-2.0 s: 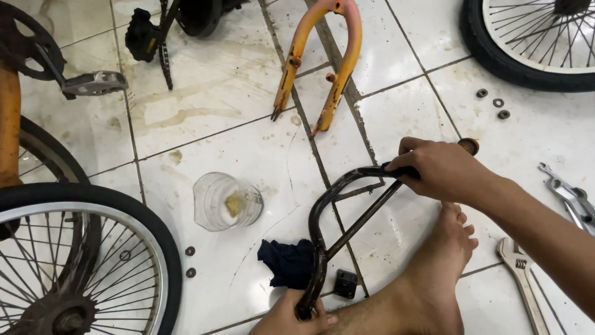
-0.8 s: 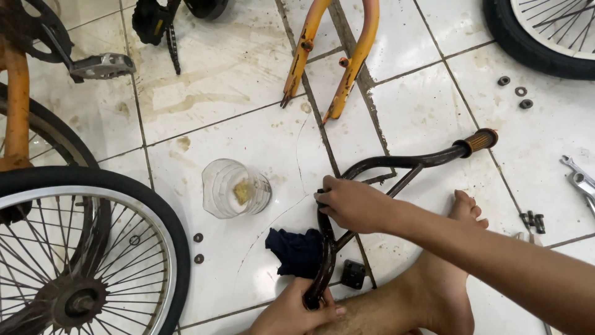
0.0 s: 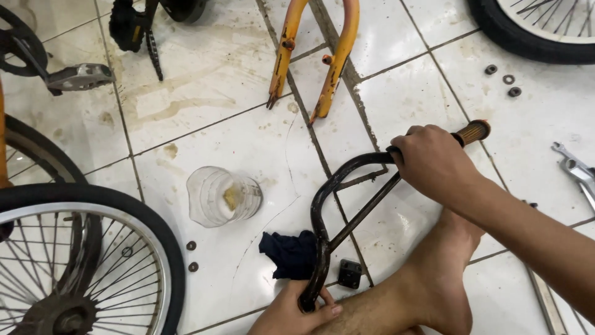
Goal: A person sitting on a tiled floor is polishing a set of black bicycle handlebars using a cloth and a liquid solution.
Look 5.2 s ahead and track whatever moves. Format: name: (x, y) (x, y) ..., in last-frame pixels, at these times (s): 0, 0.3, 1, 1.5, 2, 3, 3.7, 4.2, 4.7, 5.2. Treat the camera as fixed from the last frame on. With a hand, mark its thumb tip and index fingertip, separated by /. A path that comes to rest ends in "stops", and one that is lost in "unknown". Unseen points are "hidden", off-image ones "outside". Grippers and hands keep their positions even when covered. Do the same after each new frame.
black bicycle handlebars with orange grips: (342, 173) (344, 177) (355, 185) (361, 182) (361, 184) (358, 179) (359, 178) (360, 181) stops
small black polishing pad: (394, 154) (375, 176) (327, 232) (325, 266) (318, 285) (384, 156) (325, 235) (312, 298) (336, 270) (365, 245)
left hand: (339, 312)/(328, 305) (344, 310)/(332, 306) (345, 319)/(337, 308) (335, 310)/(332, 298) (333, 321)/(331, 297) (343, 307)/(322, 303) (341, 305)/(325, 298) (321, 314)/(322, 306) (332, 310)/(320, 307) (339, 307)/(319, 307)
right hand: (404, 154)/(403, 155) (353, 170)/(354, 172) (343, 252)/(325, 234) (348, 297)/(320, 273) (346, 312)/(318, 288) (396, 155)/(401, 157) (340, 240)/(329, 237) (346, 334)/(313, 300) (347, 298)/(331, 276) (365, 255)/(354, 236)

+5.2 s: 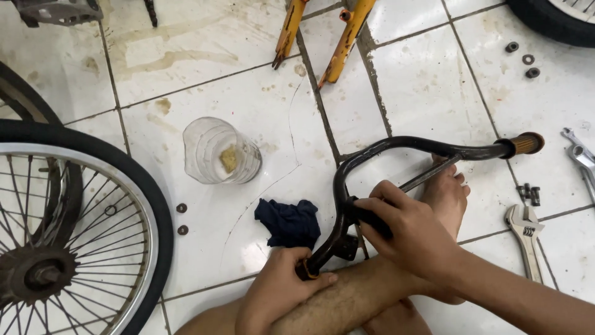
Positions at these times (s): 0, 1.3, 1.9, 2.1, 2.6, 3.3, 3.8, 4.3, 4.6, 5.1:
small black polishing pad: (366, 216) (346, 219) (340, 198) (338, 193) (367, 141) (347, 170) (338, 218) (340, 280) (375, 224) (411, 183)
left hand: (334, 278)/(314, 278) (332, 271)/(314, 278) (334, 270)/(315, 276) (333, 271)/(312, 281) (333, 270)/(313, 278) (333, 271)/(314, 276) (334, 275)/(318, 281) (313, 279)/(316, 279) (334, 274)/(314, 281) (332, 270)/(316, 273)
right hand: (366, 226)/(356, 207) (350, 244)/(349, 220) (345, 213)/(355, 215) (342, 201)/(357, 207) (372, 150)/(385, 157) (357, 183)/(345, 169) (363, 240)/(340, 222) (358, 298)/(326, 266) (388, 247)/(369, 209) (409, 206)/(410, 167)

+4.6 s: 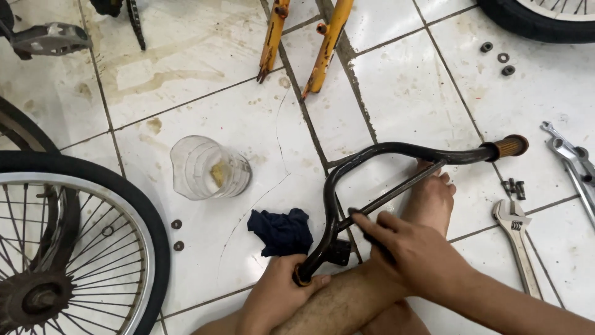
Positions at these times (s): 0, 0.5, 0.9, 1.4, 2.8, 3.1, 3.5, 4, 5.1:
small black polishing pad: (366, 229) (399, 187) (429, 176) (450, 161) (364, 151) (337, 168) (353, 155) (321, 197) (439, 175)
right hand: (379, 251)/(359, 215) (399, 210)/(397, 172) (429, 201)/(425, 159) (457, 175)/(438, 155) (378, 169)/(371, 151) (352, 188)/(338, 171) (362, 172)/(357, 159) (341, 207)/(323, 198) (436, 190)/(433, 160)

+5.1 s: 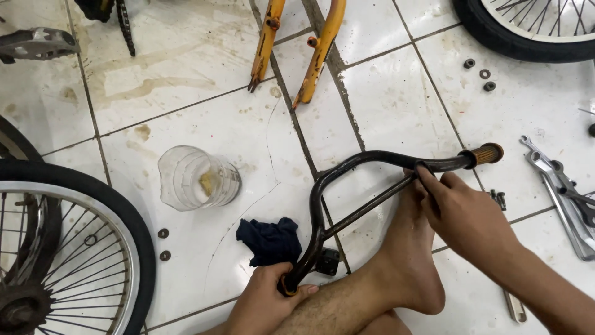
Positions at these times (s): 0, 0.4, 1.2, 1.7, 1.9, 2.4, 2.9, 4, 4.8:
black bicycle handlebars with orange grips: (338, 169) (339, 168) (335, 172) (331, 170) (330, 170) (331, 157) (338, 171) (380, 185) (376, 184)
small black polishing pad: (424, 184) (366, 201) (325, 239) (338, 237) (315, 249) (315, 247) (347, 242) (340, 198) (329, 222)
left hand: (316, 288)/(297, 293) (314, 286)/(297, 290) (311, 294)/(292, 294) (306, 291)/(290, 298) (306, 286)/(292, 294) (313, 287)/(301, 284) (325, 299)/(303, 306) (306, 295)/(287, 301) (302, 279)/(281, 295)
right hand: (421, 199)/(418, 169) (373, 234)/(363, 199) (336, 262)/(317, 229) (348, 259)/(324, 225) (340, 282)/(313, 248) (337, 283)/(312, 249) (355, 259)/(331, 225) (359, 229)/(339, 199) (354, 234)/(326, 210)

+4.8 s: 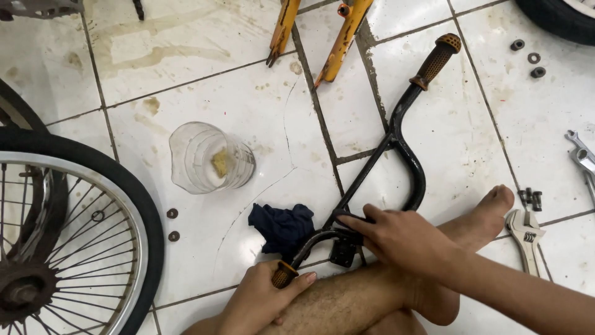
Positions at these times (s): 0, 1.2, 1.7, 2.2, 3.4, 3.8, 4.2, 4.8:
black bicycle handlebars with orange grips: (400, 181) (403, 184) (404, 180) (406, 183) (402, 177) (404, 153) (402, 153) (415, 126)
small black polishing pad: (344, 219) (355, 191) (340, 216) (345, 233) (336, 259) (354, 218) (344, 222) (372, 206)
left hand: (314, 280)/(290, 296) (316, 275)/(298, 287) (317, 274)/(298, 287) (321, 274)/(300, 292) (323, 276)/(307, 288) (329, 272)/(319, 269) (332, 271)/(325, 270) (348, 275)/(343, 269)
right hand: (371, 234)/(342, 206) (378, 214)/(360, 180) (364, 239)/(341, 211) (361, 260)/(343, 230) (339, 280)/(326, 239) (365, 245)/(343, 211) (356, 248)/(334, 213) (379, 231)/(368, 188)

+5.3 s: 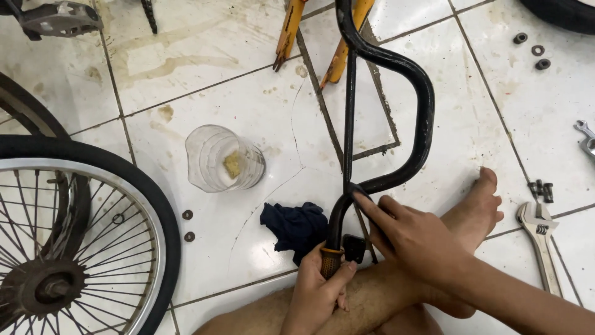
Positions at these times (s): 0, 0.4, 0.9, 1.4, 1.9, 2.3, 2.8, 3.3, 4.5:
black bicycle handlebars with orange grips: (409, 126) (410, 126) (405, 131) (385, 148) (361, 164) (341, 185) (341, 183) (384, 177) (408, 169)
small black polishing pad: (363, 200) (365, 210) (373, 210) (398, 189) (382, 209) (357, 212) (369, 189) (359, 227) (378, 239)
left hand: (353, 266)/(347, 260) (361, 272)/(355, 267) (362, 278)/(358, 271) (332, 276)/(328, 277) (308, 284)/(303, 279) (278, 304)/(267, 294) (281, 308)/(272, 300) (309, 303)/(289, 288) (311, 272)/(302, 260)
right hand: (377, 234)/(358, 193) (389, 238)/(365, 206) (398, 234)/(373, 206) (419, 216)/(398, 190) (413, 223)/(376, 199) (388, 228)/(352, 204) (386, 213)/(358, 183) (374, 251)/(350, 221) (387, 256)/(367, 226)

